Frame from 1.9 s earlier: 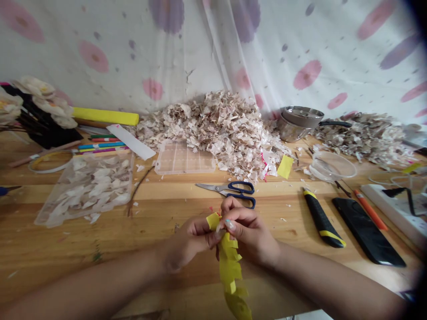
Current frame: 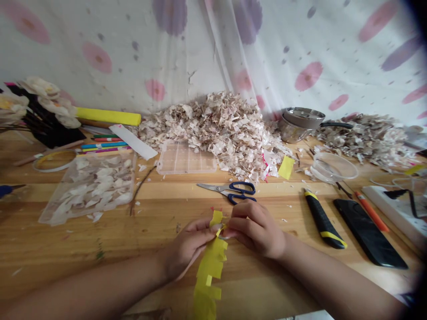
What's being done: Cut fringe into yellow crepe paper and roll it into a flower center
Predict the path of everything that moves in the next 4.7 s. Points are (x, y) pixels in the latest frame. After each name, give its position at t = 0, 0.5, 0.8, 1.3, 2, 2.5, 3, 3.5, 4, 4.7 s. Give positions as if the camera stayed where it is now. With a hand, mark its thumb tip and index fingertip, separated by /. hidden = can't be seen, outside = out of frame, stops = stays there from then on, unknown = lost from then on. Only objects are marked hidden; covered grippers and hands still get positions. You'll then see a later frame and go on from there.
yellow fringed crepe paper strip: (211, 264) (212, 263) (211, 262) (213, 250) (209, 246) (207, 248) (207, 248) (211, 248) (207, 243) (207, 246)
left hand: (224, 230)/(226, 236) (225, 225)/(225, 234) (225, 225)/(223, 234) (220, 221)/(222, 231) (217, 216)/(219, 223) (219, 215)/(218, 222) (220, 214)/(215, 225) (216, 222)/(218, 230) (215, 213)/(215, 220) (218, 212)/(215, 222)
right hand: (228, 231)/(226, 225) (226, 230)/(222, 224) (225, 230)/(220, 223) (223, 212)/(229, 228) (229, 205)/(231, 224) (225, 222)/(221, 217) (233, 221)/(222, 215) (225, 221)/(226, 228) (229, 212)/(225, 209) (231, 220)/(220, 214)

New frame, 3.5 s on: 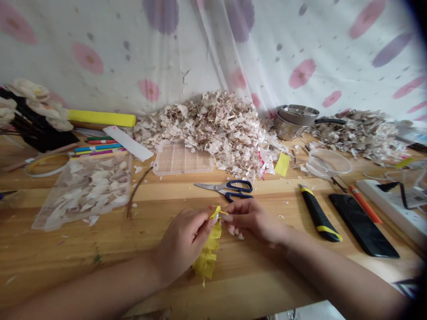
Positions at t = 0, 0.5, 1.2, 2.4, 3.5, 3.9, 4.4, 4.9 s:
yellow fringed crepe paper strip: (209, 246) (205, 242) (205, 245) (204, 256) (209, 256) (212, 261) stops
left hand: (214, 220)/(217, 228) (213, 211)/(213, 219) (215, 211)/(213, 220) (223, 220)/(221, 230) (228, 224)/(225, 230) (233, 234)/(226, 238) (233, 236)/(227, 239) (232, 242)/(225, 249)
right hand: (223, 219)/(224, 226) (227, 210)/(222, 207) (229, 218)/(217, 212) (227, 230)/(219, 219) (222, 226)/(220, 224) (223, 234)/(230, 239) (226, 235)/(222, 240) (229, 251)/(218, 238)

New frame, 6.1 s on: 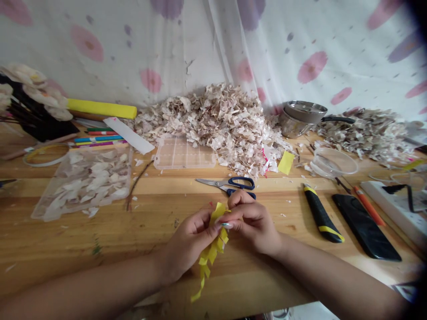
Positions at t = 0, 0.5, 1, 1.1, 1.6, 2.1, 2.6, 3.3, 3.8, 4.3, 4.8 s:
yellow fringed crepe paper strip: (213, 246) (212, 247) (212, 246) (211, 242) (209, 232) (216, 233) (223, 233) (222, 232) (220, 237) (219, 257) (213, 244)
left hand: (228, 223)/(226, 224) (226, 219)/(225, 227) (227, 220)/(224, 229) (223, 215)/(222, 226) (217, 207)/(213, 191) (219, 208)/(214, 192) (222, 211)/(220, 195) (220, 213)/(227, 212) (220, 215)/(227, 219) (227, 226)/(225, 243) (223, 215)/(224, 228)
right hand: (226, 224)/(219, 224) (227, 236)/(220, 219) (230, 230)/(234, 210) (241, 210)/(240, 200) (227, 221)/(222, 216) (226, 214)/(219, 204) (223, 216)/(218, 208) (226, 216)/(222, 210) (234, 214)/(226, 204) (227, 213)/(226, 220) (227, 205)/(228, 216)

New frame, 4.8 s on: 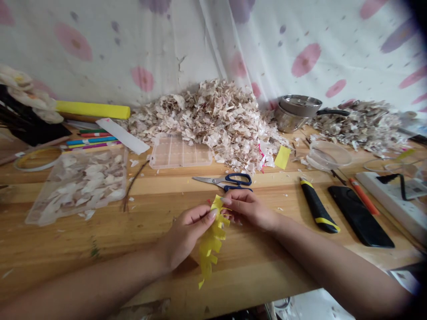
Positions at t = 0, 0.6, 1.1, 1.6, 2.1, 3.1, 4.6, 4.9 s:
yellow fringed crepe paper strip: (210, 240) (204, 242) (204, 237) (211, 238) (208, 239) (209, 240) (219, 238) (216, 237)
left hand: (220, 212)/(222, 224) (218, 209)/(219, 213) (214, 203)/(216, 206) (215, 205)/(215, 210) (216, 204)/(217, 207) (217, 205)/(218, 209) (217, 205)/(219, 209) (214, 204)/(219, 205)
right hand: (224, 201)/(225, 213) (221, 213)/(223, 219) (216, 207)/(222, 211) (219, 208)/(228, 219) (221, 201)/(230, 217) (223, 202)/(231, 221) (223, 204)/(227, 217) (224, 198)/(221, 215)

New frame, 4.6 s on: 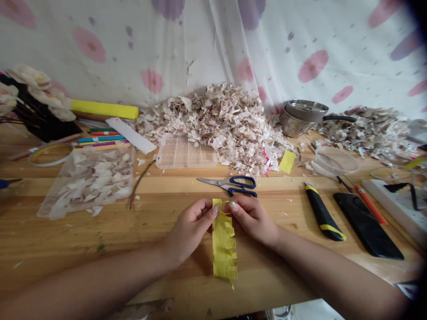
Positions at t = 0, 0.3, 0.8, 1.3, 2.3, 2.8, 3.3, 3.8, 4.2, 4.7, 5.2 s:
left hand: (223, 207)/(224, 210) (219, 206)/(223, 207) (221, 209)/(224, 212) (222, 210)/(224, 213) (220, 209)/(224, 209) (222, 210)/(223, 215) (227, 220)/(228, 220) (226, 220)/(226, 224) (228, 218)/(227, 219) (228, 221)/(232, 224) (223, 214)/(227, 213)
right hand: (228, 205)/(231, 219) (229, 200)/(225, 217) (222, 215)/(225, 214) (221, 218)/(226, 225) (218, 221)/(224, 217) (221, 211)/(227, 217) (223, 210)/(236, 220) (223, 205)/(237, 221) (224, 213)/(230, 218) (220, 214)/(235, 227) (223, 214)/(230, 217)

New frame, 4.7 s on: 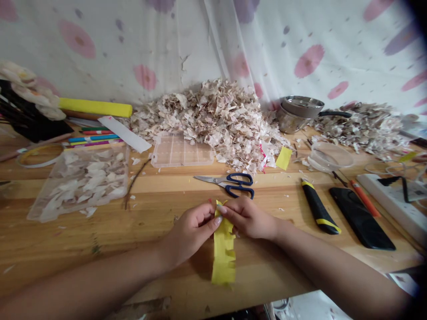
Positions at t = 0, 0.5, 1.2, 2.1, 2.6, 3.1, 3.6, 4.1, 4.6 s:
yellow fringed crepe paper strip: (223, 244) (220, 239) (221, 241) (230, 243) (231, 249) (228, 243) (229, 249) (224, 245) (225, 248)
left hand: (225, 219)/(229, 221) (220, 212)/(224, 210) (222, 216)/(224, 218) (223, 219)/(225, 225) (224, 220)/(228, 225) (223, 219)/(225, 224) (224, 222)/(224, 221) (218, 211)/(217, 224) (219, 214)/(220, 227)
right hand: (216, 212)/(232, 224) (219, 211)/(227, 214) (219, 215)/(225, 216) (220, 211)/(230, 220) (220, 211)/(237, 221) (223, 204)/(226, 209) (221, 212)/(223, 217) (221, 208)/(222, 213) (223, 203)/(237, 221)

